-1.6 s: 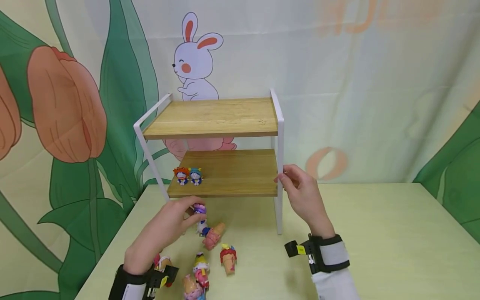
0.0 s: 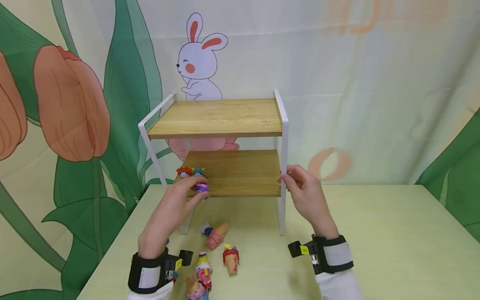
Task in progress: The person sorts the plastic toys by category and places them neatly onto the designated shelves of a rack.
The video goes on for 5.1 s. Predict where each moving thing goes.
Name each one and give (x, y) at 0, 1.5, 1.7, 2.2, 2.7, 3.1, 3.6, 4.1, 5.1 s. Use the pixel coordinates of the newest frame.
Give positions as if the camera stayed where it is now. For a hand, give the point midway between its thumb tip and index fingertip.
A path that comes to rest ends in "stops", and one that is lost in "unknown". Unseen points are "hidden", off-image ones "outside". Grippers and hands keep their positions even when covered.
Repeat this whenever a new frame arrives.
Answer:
purple-haired small figurine: (202, 190) (209, 176) (210, 176) stops
left hand: (206, 185) (213, 172) (215, 172) (217, 172) (217, 172) (216, 172) (217, 170) (217, 168) (215, 182)

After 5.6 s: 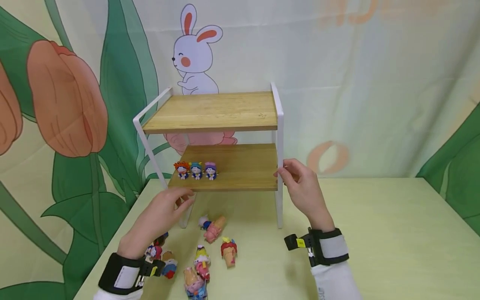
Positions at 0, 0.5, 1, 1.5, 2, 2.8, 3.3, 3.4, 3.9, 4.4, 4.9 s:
black-and-red-haired small figurine: (161, 238) (161, 238) (161, 238) (161, 238) (164, 236) (161, 229) (161, 216) (163, 213) (181, 210) (183, 202) (199, 191)
left hand: (195, 192) (171, 210) (159, 220) (161, 229) (166, 231) (164, 223) (167, 209) (170, 206) (186, 201) (187, 194) (202, 183)

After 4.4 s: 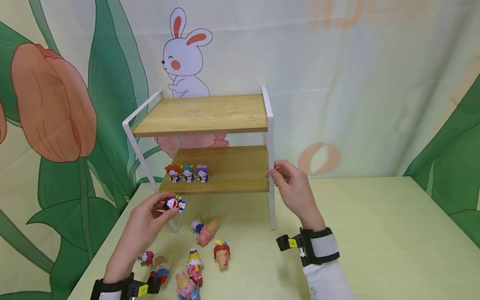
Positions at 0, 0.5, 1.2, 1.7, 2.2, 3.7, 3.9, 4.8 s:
black-and-red-haired small figurine: (174, 204) (189, 193) (198, 175) (204, 167) (212, 169) (218, 172) stops
left hand: (179, 197) (194, 185) (200, 165) (208, 162) (213, 164) (220, 168) stops

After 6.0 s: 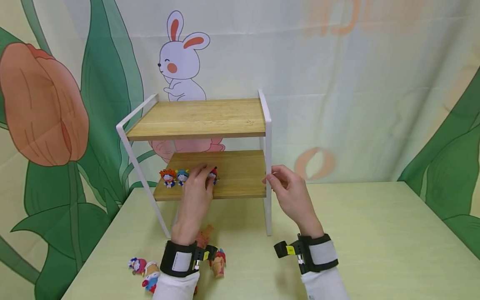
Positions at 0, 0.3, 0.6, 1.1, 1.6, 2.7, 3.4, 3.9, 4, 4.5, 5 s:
pink-haired small figurine: (138, 265) (138, 265) (138, 265) (138, 265) (138, 265) (143, 266) (149, 245) (168, 226) (172, 221) (196, 198) (220, 175)
left hand: (212, 170) (213, 169) (203, 168) (188, 186) (160, 215) (150, 255) (156, 236) (176, 225) (179, 221) (202, 197) (222, 174)

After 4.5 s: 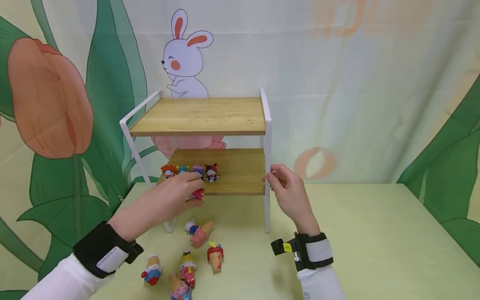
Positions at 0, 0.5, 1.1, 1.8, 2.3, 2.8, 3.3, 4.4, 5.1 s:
pink-haired small figurine: (197, 194) (220, 173) (226, 166) (229, 170) (227, 172) stops
left hand: (203, 194) (223, 172) (228, 166) (226, 168) (226, 170) (230, 168) (229, 168) (207, 186) (191, 196)

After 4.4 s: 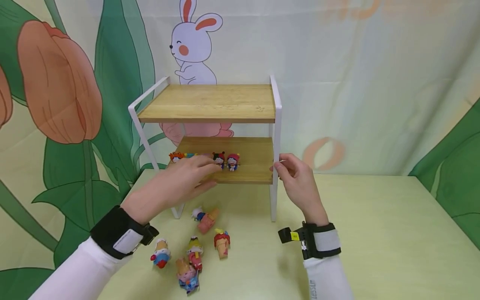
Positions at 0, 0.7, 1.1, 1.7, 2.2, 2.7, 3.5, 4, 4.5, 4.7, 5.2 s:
white-and-blue small figurine: (198, 214) (198, 214) (198, 214) (198, 214) (198, 214) (198, 214) (200, 216) (200, 215) (198, 210) (200, 209) (206, 206)
left hand: (215, 175) (198, 185) (193, 194) (198, 200) (203, 194) (201, 191) (200, 201) (200, 202) (204, 195) (207, 195) (210, 198)

